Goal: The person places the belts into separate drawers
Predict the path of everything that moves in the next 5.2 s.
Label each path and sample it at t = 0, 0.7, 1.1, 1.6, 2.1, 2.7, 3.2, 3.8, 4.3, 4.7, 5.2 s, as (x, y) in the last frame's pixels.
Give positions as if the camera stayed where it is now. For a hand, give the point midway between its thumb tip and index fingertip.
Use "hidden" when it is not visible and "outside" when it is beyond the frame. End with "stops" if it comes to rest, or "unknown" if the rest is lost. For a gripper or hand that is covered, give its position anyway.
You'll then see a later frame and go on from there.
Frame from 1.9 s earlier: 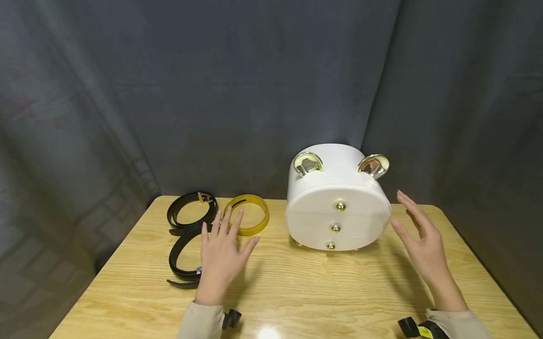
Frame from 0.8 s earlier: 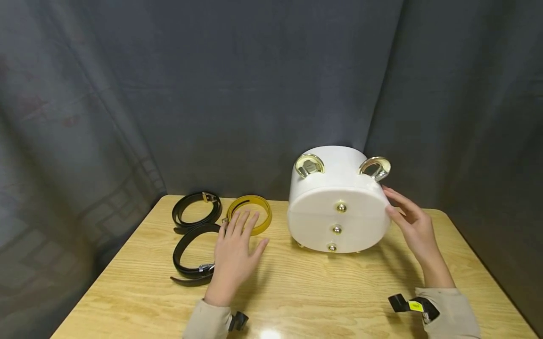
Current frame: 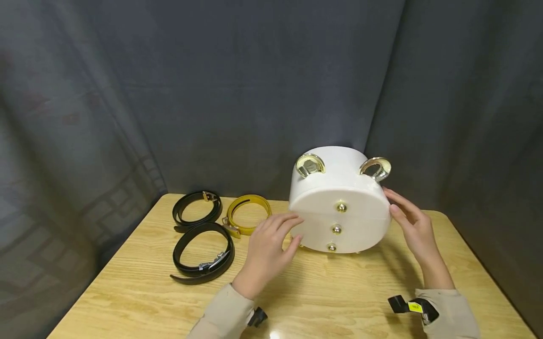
white drawer with arched front and gold knob: (340, 202) (340, 202) (340, 202) (340, 202) (340, 202) (340, 202) (342, 204) (342, 209) (343, 212) (344, 215) (345, 220)
left hand: (305, 229) (340, 216) (347, 211) (347, 205) (349, 209) (348, 208) (350, 213) (353, 225) (354, 230) (356, 236) (357, 246)

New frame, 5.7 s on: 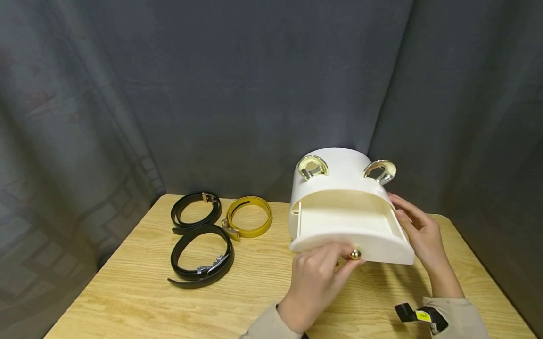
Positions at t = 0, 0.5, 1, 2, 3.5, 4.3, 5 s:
left hand: (364, 260) (367, 267) (365, 270) (361, 280) (253, 278) (227, 273) (221, 270)

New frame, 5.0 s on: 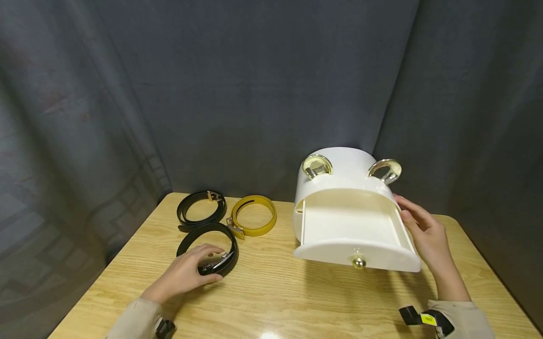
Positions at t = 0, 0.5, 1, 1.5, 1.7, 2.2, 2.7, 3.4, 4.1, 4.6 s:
black belt with silver buckle: (207, 252) (207, 252) (208, 251) (207, 251) (206, 250) (203, 248) (197, 243) (206, 239) (212, 231) (218, 228)
left hand: (225, 267) (229, 269) (228, 267) (226, 267) (224, 267) (215, 262) (208, 260) (216, 258) (222, 253) (229, 249)

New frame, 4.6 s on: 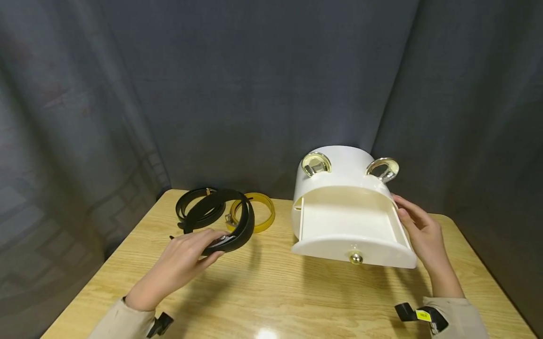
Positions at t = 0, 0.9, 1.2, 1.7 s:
black belt with silver buckle: (218, 223) (236, 209) (243, 204) (255, 201)
left hand: (228, 245) (245, 235) (250, 232) (260, 232)

